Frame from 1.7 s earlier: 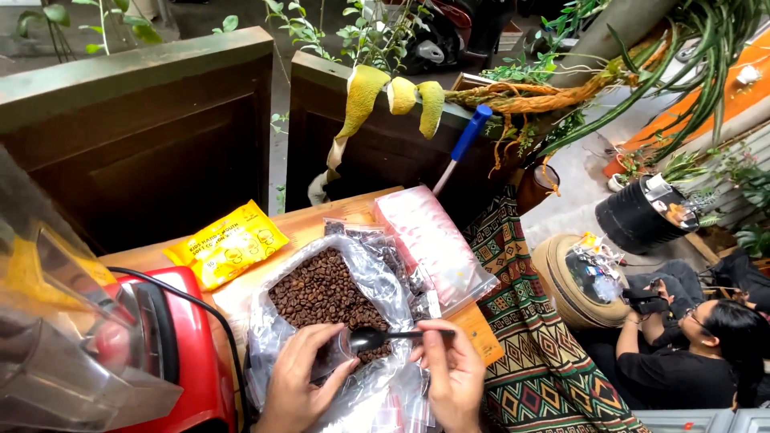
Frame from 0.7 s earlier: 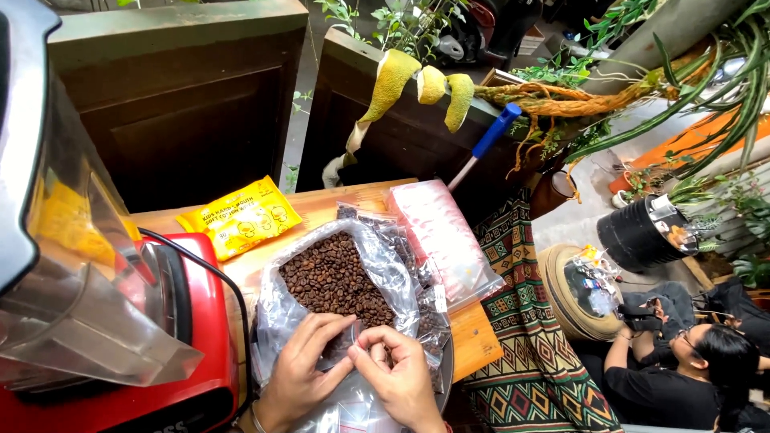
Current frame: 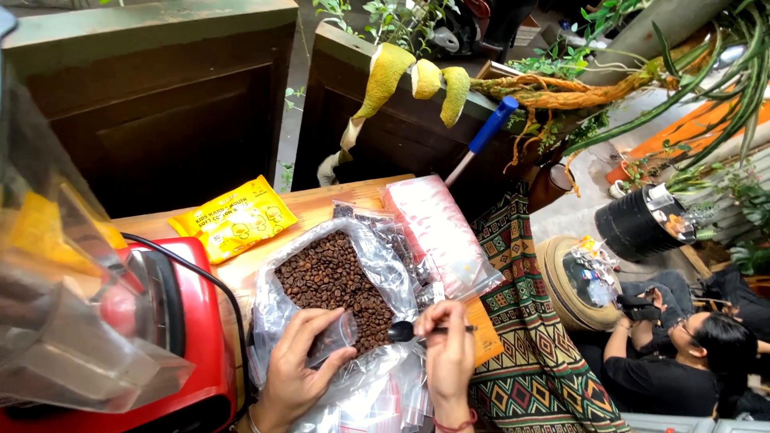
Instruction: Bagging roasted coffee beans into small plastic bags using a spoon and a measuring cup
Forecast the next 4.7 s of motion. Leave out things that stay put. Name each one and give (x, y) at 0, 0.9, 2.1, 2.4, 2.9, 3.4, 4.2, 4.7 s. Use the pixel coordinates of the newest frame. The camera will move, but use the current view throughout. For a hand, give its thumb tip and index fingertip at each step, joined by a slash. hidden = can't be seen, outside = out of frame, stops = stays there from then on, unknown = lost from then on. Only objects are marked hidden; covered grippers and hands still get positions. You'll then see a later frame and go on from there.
black plastic spoon: (421, 331) (393, 331) (399, 309) (392, 317) (412, 322) (377, 331) (364, 327) (365, 326)
left hand: (353, 350)/(340, 313) (352, 341)/(340, 305) (345, 337)/(332, 301) (348, 335)/(335, 303) (358, 342)/(349, 308) (360, 346)/(353, 314) (353, 343)/(346, 311) (353, 345)/(349, 313)
right hand: (455, 309)/(432, 321) (409, 327)/(397, 329) (411, 320)/(404, 311) (407, 313)/(395, 314) (439, 314)/(422, 319) (382, 332)/(379, 333) (371, 325)/(368, 327) (370, 323)/(368, 328)

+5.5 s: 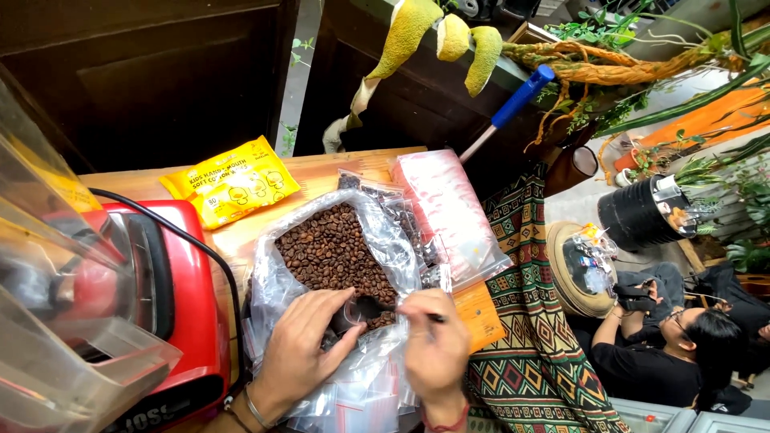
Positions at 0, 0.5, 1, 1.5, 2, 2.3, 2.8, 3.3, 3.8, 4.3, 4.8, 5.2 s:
black plastic spoon: (391, 310) (400, 298) (429, 301) (403, 309) (395, 314) (408, 312) (381, 314) hidden hidden hidden hidden hidden
small clear zip bag: (345, 318) (340, 315) (352, 315) (350, 318) (347, 318) (349, 317) (348, 324) (408, 328) (401, 318) (397, 308) (390, 313) (385, 312)
left hand: (361, 328)/(353, 292) (360, 322)/(351, 288) (367, 327)/(361, 288) (366, 327)/(361, 290) (364, 328)/(358, 291) (364, 327)/(358, 291) (368, 333)/(360, 297) (415, 335)/(420, 300) (417, 326)/(419, 302) (399, 302)/(401, 297) (396, 298)/(394, 295) (387, 295)/(385, 299)
right hand: (415, 307)/(402, 311) (419, 289)/(407, 295) (460, 293)/(442, 298) (438, 306)/(421, 312) (415, 316)/(402, 318) (441, 315)/(425, 316) (433, 315)/(418, 327) (397, 329)/(408, 310) (416, 314)/(415, 303) (411, 306)/(412, 298) (403, 301)/(404, 297) (399, 294)/(399, 301)

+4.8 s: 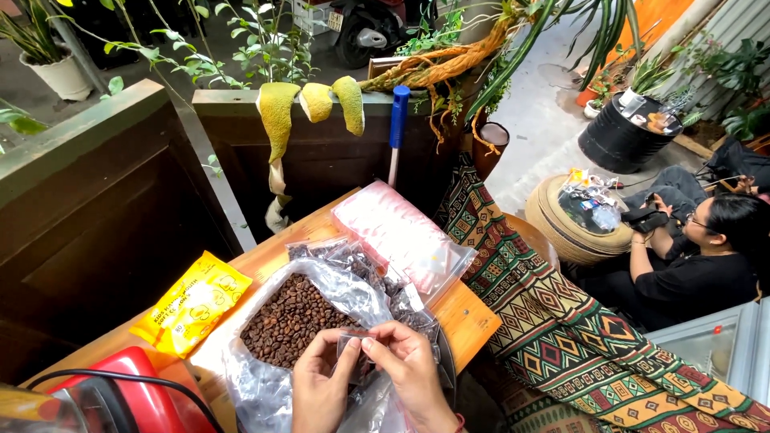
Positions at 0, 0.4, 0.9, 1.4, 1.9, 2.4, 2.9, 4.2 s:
small clear zip bag: (357, 360) (357, 360) (355, 358) (357, 362) (365, 370) (386, 382) (410, 311) hidden
left hand: (357, 343)/(356, 341) (354, 343)/(354, 347) (352, 340)/(356, 341) (356, 344)/(360, 344) (368, 357)/(371, 356) (381, 373)/(382, 375) (335, 348)/(338, 327) (321, 355)/(332, 343)
right hand: (365, 343)/(367, 338) (363, 338)/(366, 344) (360, 339)/(364, 336) (364, 340)/(367, 339) (377, 353)/(379, 355) (394, 373)/(398, 376) (411, 287)/(411, 288) (395, 415)/(395, 423)

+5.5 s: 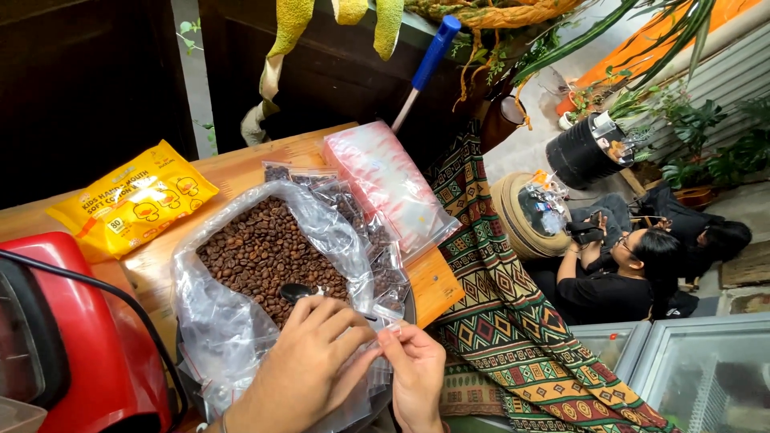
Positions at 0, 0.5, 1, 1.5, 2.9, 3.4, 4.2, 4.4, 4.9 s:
black plastic spoon: (306, 295) (306, 295) (306, 295) (306, 295) (306, 295) (306, 295) (306, 295) (340, 305) (341, 299)
small clear zip bag: (379, 340) (367, 361) (362, 359) (366, 346) (364, 353) (365, 357) (359, 322) (289, 284) (259, 277)
left hand: (380, 346)/(368, 343) (364, 356)/(352, 361) (368, 341)/(347, 356) (362, 333)/(348, 338) (367, 347)/(364, 332) (358, 355)/(371, 330) (352, 320)/(358, 295) (321, 281)/(304, 254) (289, 264)/(269, 236)
right hand: (383, 332)/(383, 341) (365, 349)/(371, 357) (365, 336)/(366, 346) (366, 333)/(372, 350) (363, 351)/(366, 342) (356, 349)/(358, 357) (371, 329)/(368, 325) (359, 323)/(370, 333) (361, 314)/(361, 306)

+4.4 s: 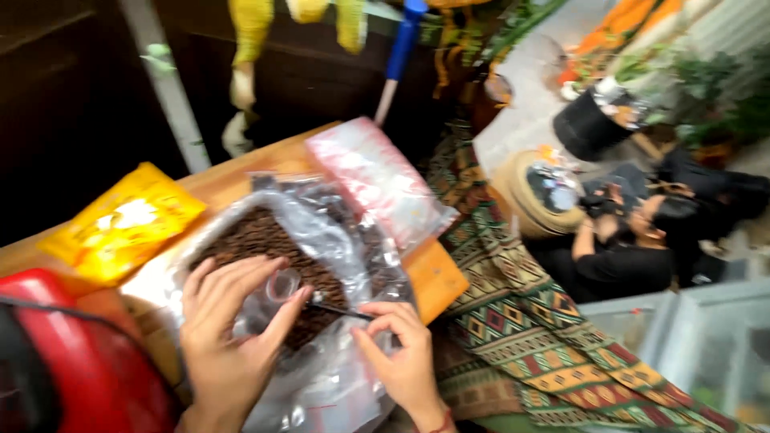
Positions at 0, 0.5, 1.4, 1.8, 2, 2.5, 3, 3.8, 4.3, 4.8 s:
black plastic spoon: (338, 310) (340, 303) (332, 330) (349, 320) (358, 312) (354, 314) (354, 306) (353, 302) (377, 295) (369, 301)
small clear zip bag: (272, 298) (237, 296) (264, 289) (279, 309) (282, 313) (310, 320) (312, 318) (290, 307) (301, 311) (310, 317)
left hand: (306, 292)/(284, 267) (267, 279)/(244, 253) (299, 286)/(278, 255) (293, 316)/(283, 290) (292, 324)/(288, 293) (319, 340)/(313, 302) (339, 335)/(330, 296) (310, 313)/(298, 283) (319, 322)/(308, 289) (325, 330)/(328, 296)
right hand: (355, 328)/(366, 338) (358, 318)/(357, 310) (359, 334)/(354, 327) (376, 318)/(371, 313) (388, 310)/(382, 305) (389, 310)/(382, 304) (365, 310)/(369, 295) (381, 289)/(371, 288) (416, 280)/(400, 281) (414, 297)/(400, 293)

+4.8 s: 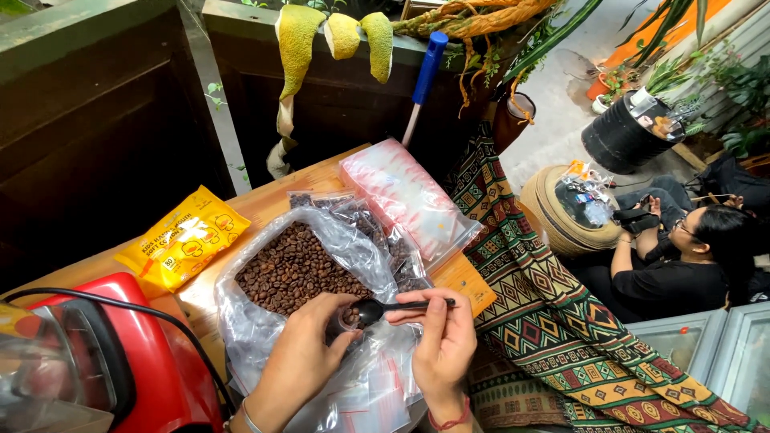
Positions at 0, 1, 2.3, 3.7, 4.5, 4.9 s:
black plastic spoon: (397, 307) (383, 306) (385, 299) (411, 288) (376, 313) (380, 296)
small clear zip bag: (343, 322) (330, 319) (319, 310) (339, 310) (319, 305) (312, 303)
left hand: (357, 335)/(359, 303) (349, 330)/(336, 296) (336, 316)/(323, 288) (365, 314)/(348, 286) (343, 298)/(318, 271) (333, 295)/(319, 267)
right hand: (440, 301)/(426, 298) (420, 287)/(408, 291) (417, 284)/(405, 286) (454, 271)/(441, 274) (382, 302)/(384, 293) (399, 290)/(399, 279)

